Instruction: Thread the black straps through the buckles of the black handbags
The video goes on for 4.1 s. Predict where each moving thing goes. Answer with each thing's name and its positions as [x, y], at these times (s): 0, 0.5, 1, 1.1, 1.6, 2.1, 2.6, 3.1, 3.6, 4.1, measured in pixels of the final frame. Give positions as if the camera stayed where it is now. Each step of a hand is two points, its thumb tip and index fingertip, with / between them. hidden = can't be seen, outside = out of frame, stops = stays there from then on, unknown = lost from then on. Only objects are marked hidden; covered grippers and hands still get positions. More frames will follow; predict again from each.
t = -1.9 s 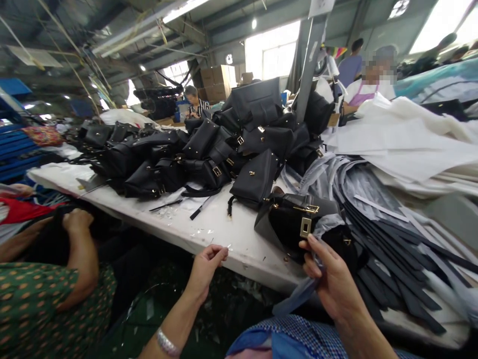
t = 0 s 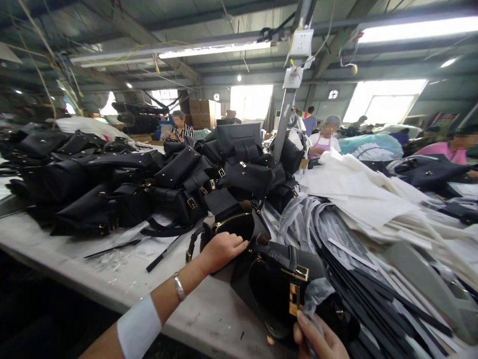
black handbag with gold studs: [226, 221] [234, 236] [233, 248] [233, 248] [236, 248] [241, 245] [230, 230] stops
black strap in clear plastic sleeve: hidden hidden [323, 316] [322, 321] [322, 324] [319, 326] [334, 351] outside [317, 347] [338, 289]
left hand: [240, 245]/[248, 245] [249, 257]/[252, 255] [250, 269]/[253, 265] [249, 269]/[252, 266] [245, 267]/[251, 263] [242, 262]/[250, 259] [282, 273]/[290, 268] [303, 318]/[297, 308] outside [269, 276]/[289, 261]

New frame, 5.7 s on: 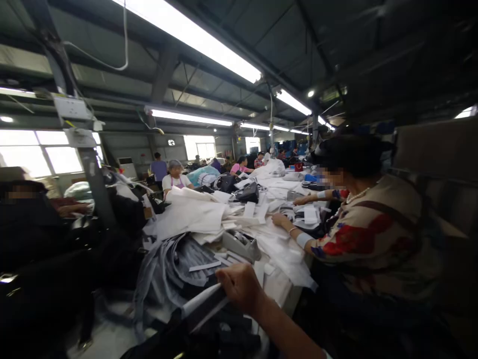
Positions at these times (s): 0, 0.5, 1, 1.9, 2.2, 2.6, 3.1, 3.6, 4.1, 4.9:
black strap in clear plastic sleeve: [198, 304] [204, 293] [191, 307] [201, 319] [197, 326] [190, 332] [191, 330] [191, 331] [193, 331] [181, 332]
right hand: [216, 273]/[223, 293] [205, 294]/[219, 303] [198, 313]/[203, 327] [147, 349]/outside outside outside [129, 346]/outside outside outside/[122, 337] [131, 332]/outside

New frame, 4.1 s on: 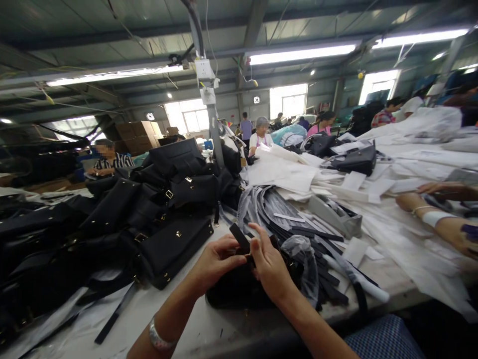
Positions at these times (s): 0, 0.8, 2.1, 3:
black handbag with gold buckles and open clasp: [235, 284] [259, 298] [266, 298] [273, 290]
black strap in clear plastic sleeve: [299, 251] [306, 245] [315, 250] [316, 249]
left hand: [250, 261]/[252, 248] [278, 268]/[280, 258] [299, 266]/[300, 248] [301, 253]/[300, 247]
right hand: [249, 239]/[247, 228] [270, 226]/[248, 228] [329, 237]/[314, 244] [326, 239]/[319, 244]

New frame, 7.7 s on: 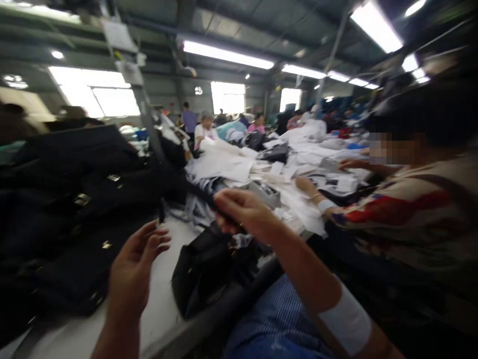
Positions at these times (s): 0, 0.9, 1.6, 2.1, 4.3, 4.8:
black handbag with gold buckles and open clasp: [209, 269] [200, 253] [195, 246] [191, 246] hidden [227, 209]
black strap in clear plastic sleeve: [209, 202] [260, 219] [226, 248] [224, 241] hidden [239, 209]
left hand: [155, 242]/[153, 231] [196, 273]/[201, 258] [203, 266]/[199, 253] [208, 267]/[205, 256] unknown
right hand: [219, 192]/[216, 206] [282, 164]/[282, 170] [216, 251]/[221, 260] [206, 255]/[215, 269] unknown

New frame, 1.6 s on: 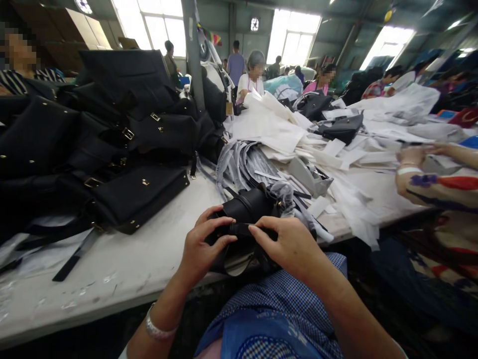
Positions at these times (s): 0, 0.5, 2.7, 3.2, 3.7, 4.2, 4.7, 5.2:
black handbag with gold buckles and open clasp: [243, 227] [238, 224] hidden [273, 196] [268, 235] [277, 250] [265, 248] [260, 250]
black strap in clear plastic sleeve: [265, 227] [263, 219] hidden [290, 186] [288, 198] [287, 212] [310, 195] [306, 207]
right hand: [253, 227]/[255, 237] [240, 226]/[246, 243] unknown

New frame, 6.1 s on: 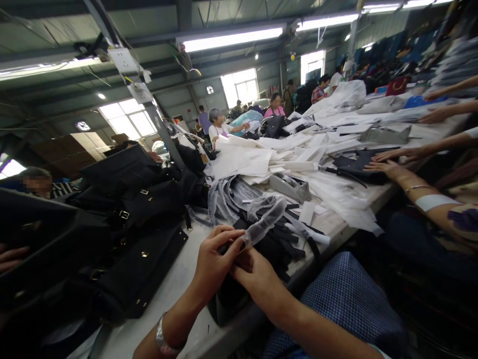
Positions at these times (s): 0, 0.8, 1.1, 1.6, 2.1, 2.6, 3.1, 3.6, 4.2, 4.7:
black handbag with gold buckles and open clasp: [233, 289] [234, 285] [234, 284] [239, 277] [246, 271] [244, 268] [234, 257] [211, 265] [238, 265] [231, 267]
black strap in clear plastic sleeve: [263, 223] [236, 193] [238, 194] [227, 198] [222, 206] [213, 193] [196, 188] [115, 275] [178, 249] [177, 257]
left hand: [243, 239]/[246, 233] [220, 239]/[222, 225] [236, 239]/[239, 238] [225, 250]/[227, 246] [210, 265]/[213, 247] [206, 281]/[209, 279] [212, 246]/[201, 251] [234, 241]/[221, 257] [249, 265]/[241, 259] [240, 273]/[239, 264]
right hand: [228, 263]/[225, 244] [221, 256]/[235, 219] [225, 251]/[240, 214] [222, 271]/[230, 225] [264, 266]/[253, 252] [279, 283]/[261, 277] [246, 294]/[256, 249] [245, 255]/[241, 248] [255, 269]/[253, 273] [247, 271]/[247, 279]

